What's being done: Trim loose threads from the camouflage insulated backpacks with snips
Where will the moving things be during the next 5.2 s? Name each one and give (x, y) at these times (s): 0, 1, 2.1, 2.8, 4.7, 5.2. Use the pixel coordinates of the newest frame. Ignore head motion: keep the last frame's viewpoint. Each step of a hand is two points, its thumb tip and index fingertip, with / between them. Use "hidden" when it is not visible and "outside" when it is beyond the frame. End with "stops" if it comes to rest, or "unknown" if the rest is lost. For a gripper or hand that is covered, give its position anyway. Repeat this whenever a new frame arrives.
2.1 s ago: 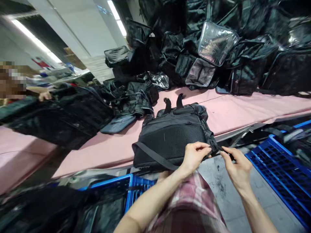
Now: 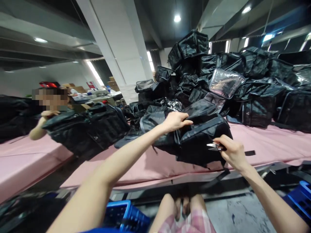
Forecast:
camouflage insulated backpack: (194, 135) (186, 145) (188, 145) (189, 143) (165, 198) (161, 203)
thread snips: (216, 146) (211, 151) (226, 150) (221, 150) (203, 218) (163, 215)
left hand: (192, 122)/(184, 124) (204, 140)/(192, 141) (205, 141)/(194, 142) (205, 141)/(196, 143) (141, 202)/(147, 186) (151, 210)/(156, 191)
right hand: (221, 143)/(213, 142) (210, 151)/(211, 149) (225, 150)/(228, 149) (220, 150)/(222, 150) (193, 231)/(195, 223) (159, 215)/(167, 209)

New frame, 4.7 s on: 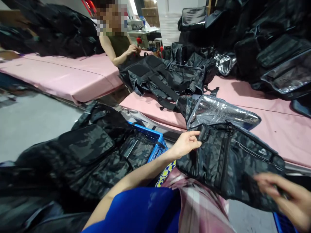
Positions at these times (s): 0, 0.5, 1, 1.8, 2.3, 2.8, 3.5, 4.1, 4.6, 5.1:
camouflage insulated backpack: (226, 152) (223, 154) (224, 155) (226, 156) (226, 153) (227, 154) (222, 151) (226, 154) (220, 159) (235, 162)
thread snips: (281, 192) (230, 165) (231, 166) (236, 167) (236, 166) (236, 163) (266, 188) (193, 150) (242, 157) (310, 167)
left hand: (202, 144)/(201, 134) (209, 154)/(209, 142) (210, 154)/(209, 143) (213, 155)/(213, 144) (215, 154)/(215, 143) (215, 153)/(214, 142) (187, 146)/(184, 140) (190, 150)/(188, 144) unknown
right hand: (264, 193)/(258, 187) (229, 164)/(233, 163) (232, 164)/(234, 164) (236, 166)/(242, 168) (238, 165)/(245, 173) (238, 165)/(246, 170) (255, 179)/(260, 176) (201, 152)/(197, 149) (267, 146)/(271, 156) (290, 168)/(285, 165)

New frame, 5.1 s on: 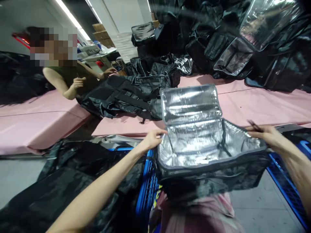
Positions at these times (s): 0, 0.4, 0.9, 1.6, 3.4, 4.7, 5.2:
camouflage insulated backpack: (207, 146) (194, 137) (194, 136) (196, 136) (192, 134) (199, 136) (199, 137)
thread snips: (255, 126) (231, 162) (204, 159) (196, 162) (212, 162) hidden hidden
left hand: (161, 140)/(166, 133) (155, 149)/(161, 143) (194, 166)/(191, 169) (193, 165)/(188, 165) unknown
right hand: (244, 133)/(243, 131) (226, 159)/(227, 156) (202, 160)/(205, 156) (197, 162)/(197, 162) (212, 166)/(211, 163) unknown

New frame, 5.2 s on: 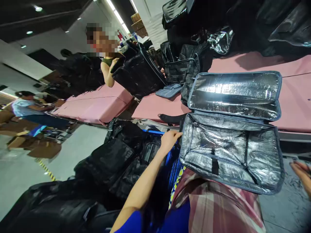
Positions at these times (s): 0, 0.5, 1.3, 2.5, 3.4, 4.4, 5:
camouflage insulated backpack: (232, 135) (225, 134) (227, 134) (228, 130) stops
thread snips: hidden (282, 126) (240, 122) (227, 113) (229, 114) (233, 113) (229, 113)
left hand: (182, 133)/(179, 138) (189, 118)/(189, 117) (217, 117)/(217, 119) (216, 119)/(217, 122) (218, 120)/(219, 124) (221, 114)/(216, 116) (220, 114)/(219, 119)

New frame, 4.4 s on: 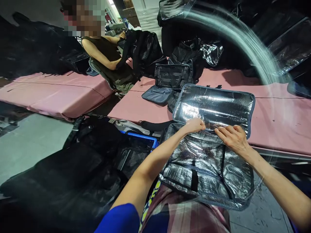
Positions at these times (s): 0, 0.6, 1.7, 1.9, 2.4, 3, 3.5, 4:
thread snips: (215, 129) (212, 128) (217, 132) (213, 130) (210, 130) (217, 133) (216, 138) (217, 137)
left hand: (205, 128)/(199, 131) (204, 128)/(202, 132) (202, 135)/(199, 132) (203, 132)/(200, 132) (202, 134)/(202, 135) (200, 132)/(199, 131) (203, 133)/(205, 130) (203, 132)/(203, 134)
right hand: (222, 132)/(216, 131) (214, 128)/(212, 127) (221, 133)/(218, 130) (218, 131)/(214, 128) (216, 131)/(212, 129) (218, 134)/(218, 132) (218, 140)/(216, 137) (217, 138)/(217, 136)

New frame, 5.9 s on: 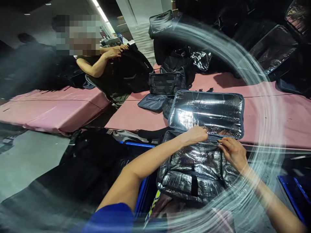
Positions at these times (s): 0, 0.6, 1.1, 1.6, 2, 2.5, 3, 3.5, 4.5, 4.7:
camouflage insulated backpack: (203, 149) (203, 149) (203, 148) (205, 152) (208, 159) (207, 158) (208, 158) stops
thread snips: (219, 142) (216, 140) (209, 138) (204, 132) (208, 133) (209, 134) (199, 138) (196, 139) (193, 141) (192, 140)
left hand: (202, 136)/(201, 138) (203, 137)/(202, 138) (199, 137)/(201, 138) (184, 128)/(184, 129) (187, 135)/(187, 134) (188, 133)/(188, 134) (189, 132)/(189, 134) (185, 136)/(185, 139) (190, 142)/(190, 143) (188, 141)/(190, 142)
right hand: (220, 144)/(218, 141) (216, 141)/(216, 140) (208, 139)/(208, 138) (210, 134)/(203, 130) (204, 137)/(209, 139) (210, 135)/(209, 131) (203, 138)/(203, 136) (198, 139)/(199, 137) (198, 142)/(194, 142) (194, 141)/(194, 140)

